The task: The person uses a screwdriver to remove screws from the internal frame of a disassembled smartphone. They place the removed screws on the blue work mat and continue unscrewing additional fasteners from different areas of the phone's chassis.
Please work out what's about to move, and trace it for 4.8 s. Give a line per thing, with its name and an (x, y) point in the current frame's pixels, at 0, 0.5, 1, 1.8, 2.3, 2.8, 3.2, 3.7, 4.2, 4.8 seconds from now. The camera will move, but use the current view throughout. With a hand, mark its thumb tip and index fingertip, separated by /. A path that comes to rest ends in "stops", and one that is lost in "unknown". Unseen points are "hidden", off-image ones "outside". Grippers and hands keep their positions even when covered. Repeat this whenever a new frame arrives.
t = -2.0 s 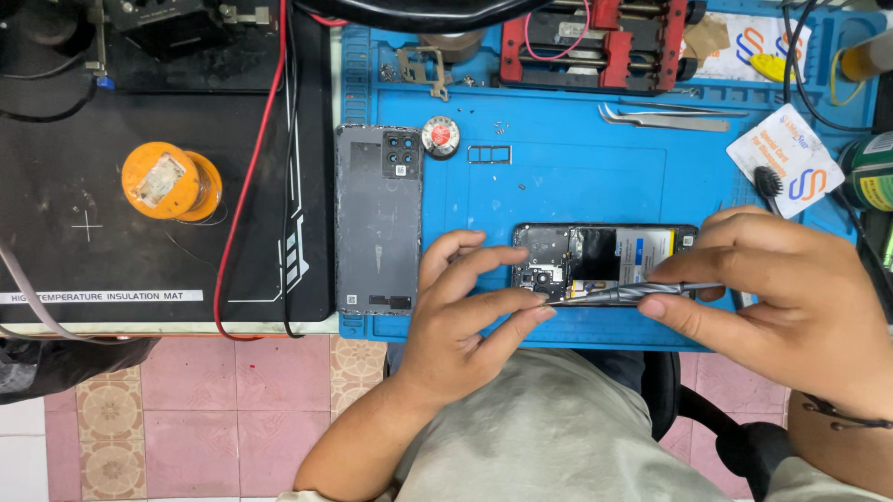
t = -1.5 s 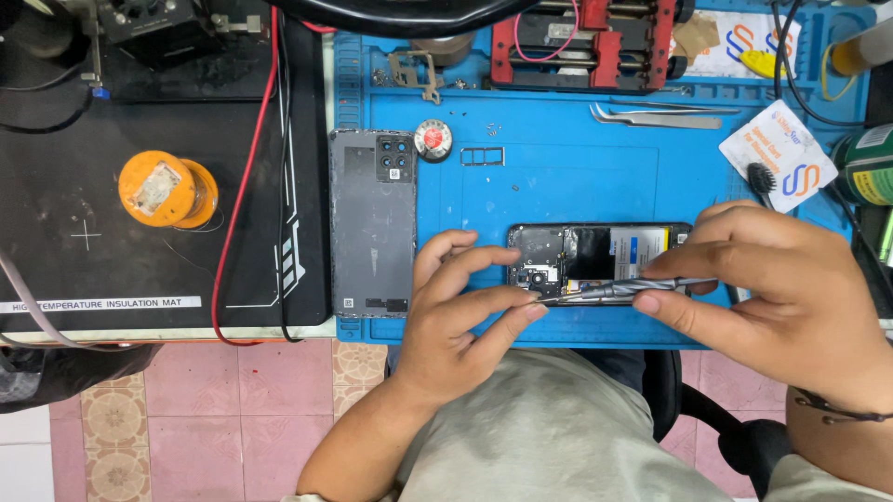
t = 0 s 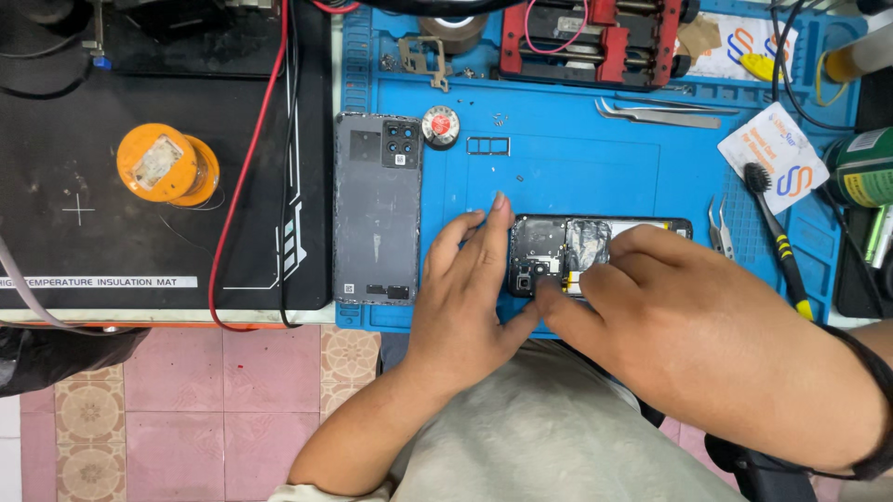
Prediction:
silver precision screwdriver: hidden hidden hidden hidden (647, 222) (593, 103) (664, 151) (674, 217) (713, 211) (716, 212)
left hand: (534, 307)/(495, 199) (533, 308)/(493, 198) (539, 313)/(490, 199) (537, 312)/(494, 199) (543, 309)/(492, 201) (555, 316)/(502, 208) (532, 262)/(483, 194) (579, 227)/(524, 146) (572, 175)/(576, 78) (565, 178)/(536, 86)
right hand: (610, 345)/(572, 309) (603, 333)/(555, 300) (611, 332)/(612, 318) (604, 342)/(595, 324) (623, 240)/(623, 206) (576, 120)/(598, 98) (678, 157)/(688, 139) (682, 223)/(683, 213) (721, 217)/(732, 204) (722, 218)/(732, 207)

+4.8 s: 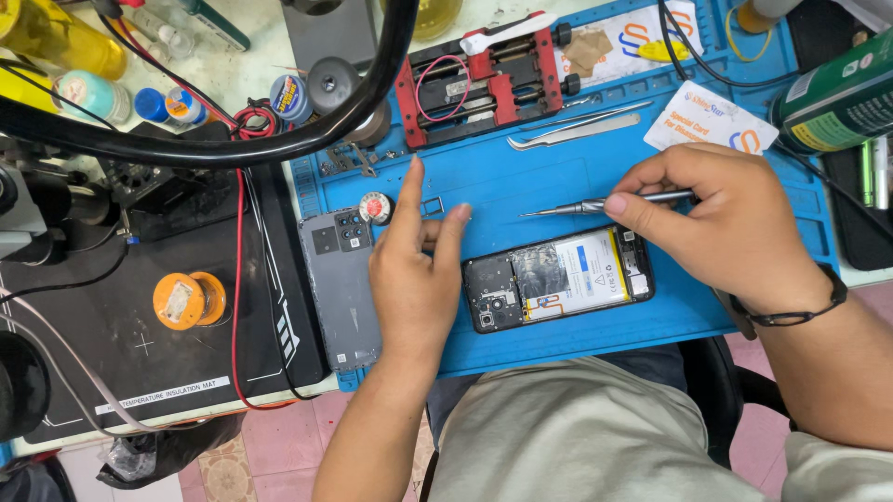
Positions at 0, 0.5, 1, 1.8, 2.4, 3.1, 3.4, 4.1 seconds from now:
silver precision screwdriver: (611, 205) (613, 212) (611, 295) (580, 366) hidden hidden hidden hidden
left hand: (463, 219)/(407, 159) (451, 236)/(368, 170) (505, 346)/(389, 250) (515, 434)/(387, 339) (495, 352)/(382, 290) (479, 351)/(383, 285) (483, 351)/(382, 287) (478, 337)/(374, 271)
right hand: (616, 209)/(626, 195) (619, 215)/(629, 203) (630, 305)/(635, 278) (588, 342)/(579, 340) (512, 375)/(489, 344) (508, 364)/(463, 340) (506, 362)/(447, 340) (464, 355)/(461, 343)

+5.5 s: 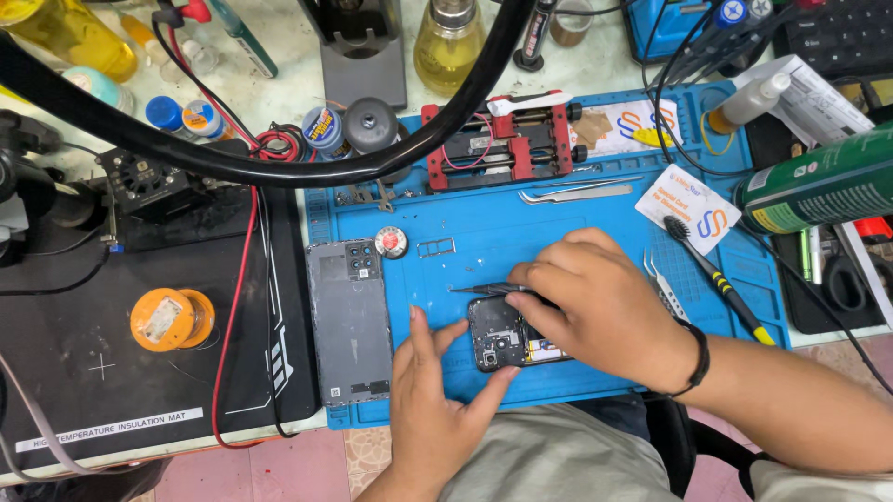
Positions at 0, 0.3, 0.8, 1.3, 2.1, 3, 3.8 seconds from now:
silver precision screwdriver: (519, 289) (549, 300) (580, 354) (583, 357) (573, 337) (476, 320) hidden
left hand: (510, 371)/(411, 304) (482, 370)/(408, 307) (489, 386)/(414, 300) (502, 394)/(416, 297) (526, 417)/(424, 289) (508, 382)/(420, 269) (385, 336)/(430, 292)
right hand: (514, 306)/(517, 284) (563, 317)/(561, 296) (597, 368)/(594, 343) (602, 370)/(601, 345) (616, 352)/(615, 325) (511, 338)/(500, 317) (483, 334)/(466, 313)

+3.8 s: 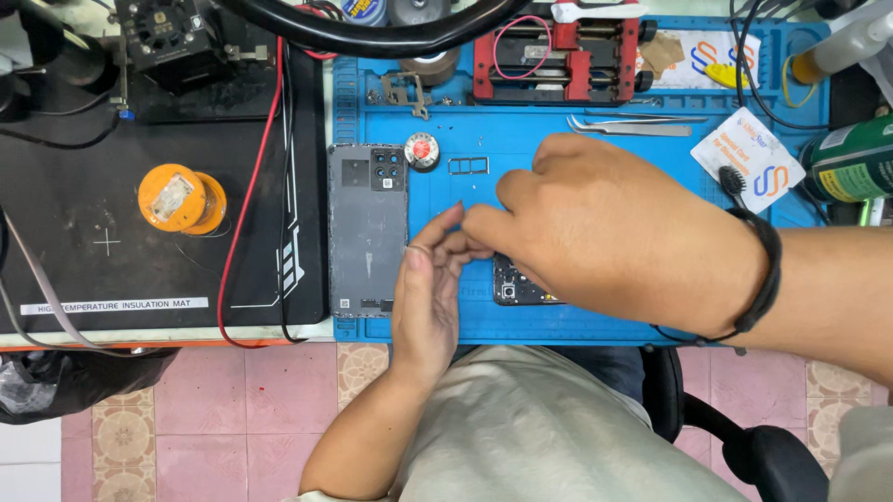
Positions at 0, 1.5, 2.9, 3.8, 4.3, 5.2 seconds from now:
silver precision screwdriver: hidden hidden (638, 284) (712, 298) (726, 243) (729, 245)
left hand: (409, 248)/(461, 207) (315, 293)/(413, 209) (544, 317)/(488, 194) (573, 366)/(537, 254) (521, 354)/(501, 275) (517, 340)/(487, 271)
right hand: (526, 259)/(512, 232) (514, 268)/(528, 258) (659, 290)/(659, 263) (717, 315)/(734, 289) (732, 252)/(759, 237) (731, 259)/(743, 236)

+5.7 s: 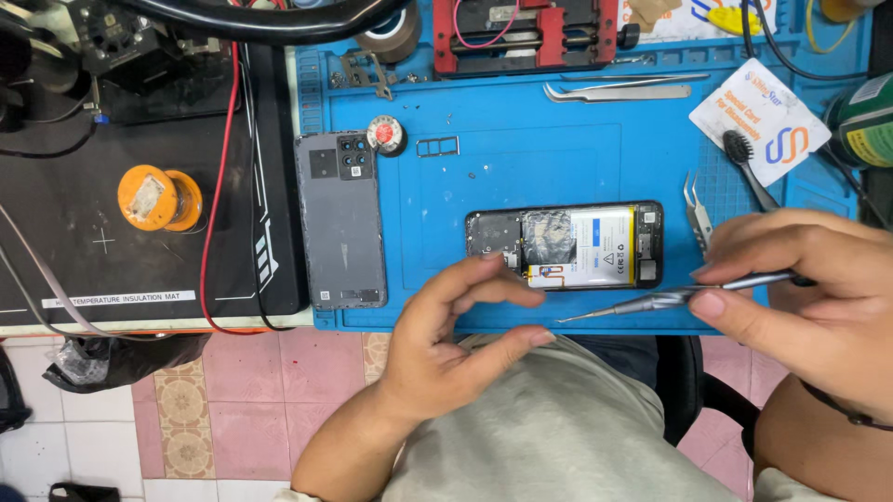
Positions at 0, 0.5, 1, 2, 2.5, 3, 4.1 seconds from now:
silver precision screwdriver: (681, 296) (636, 300) (614, 315) (697, 229) (720, 283) (663, 297) (735, 226)
left hand: (537, 341)/(496, 254) (520, 321)/(463, 258) (512, 327)/(456, 307) (526, 305)/(437, 200) (548, 336)/(508, 246) (541, 330)/(480, 238) (536, 316)/(435, 189)
right hand: (702, 301)/(719, 273) (655, 304)/(664, 284) (642, 312)/(637, 299) (703, 245)/(727, 219) (731, 285)/(753, 256) (674, 306)/(698, 284) (735, 242)/(771, 221)

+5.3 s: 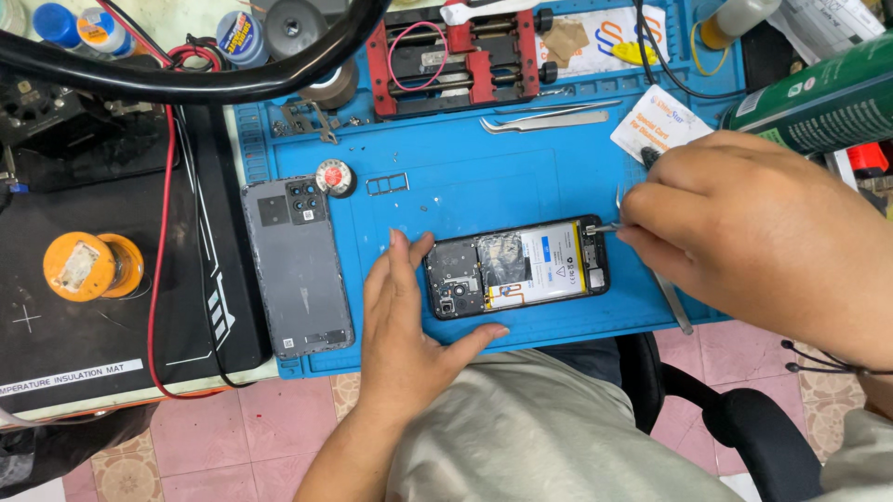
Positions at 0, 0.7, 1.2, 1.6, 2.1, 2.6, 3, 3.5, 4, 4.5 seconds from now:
silver precision screwdriver: (622, 226) (627, 228) (633, 226) (632, 227) (631, 227) (622, 225) (615, 224) (635, 222) (624, 226) (530, 205)
right hand: (634, 247)/(644, 221) (642, 242)/(649, 221) (645, 238)/(656, 219) (644, 237)/(658, 219) (644, 240)/(658, 219) (632, 241)/(630, 212) (630, 235)/(660, 204) (625, 241)/(656, 207) (630, 245)/(649, 216) (533, 222)/(546, 200)

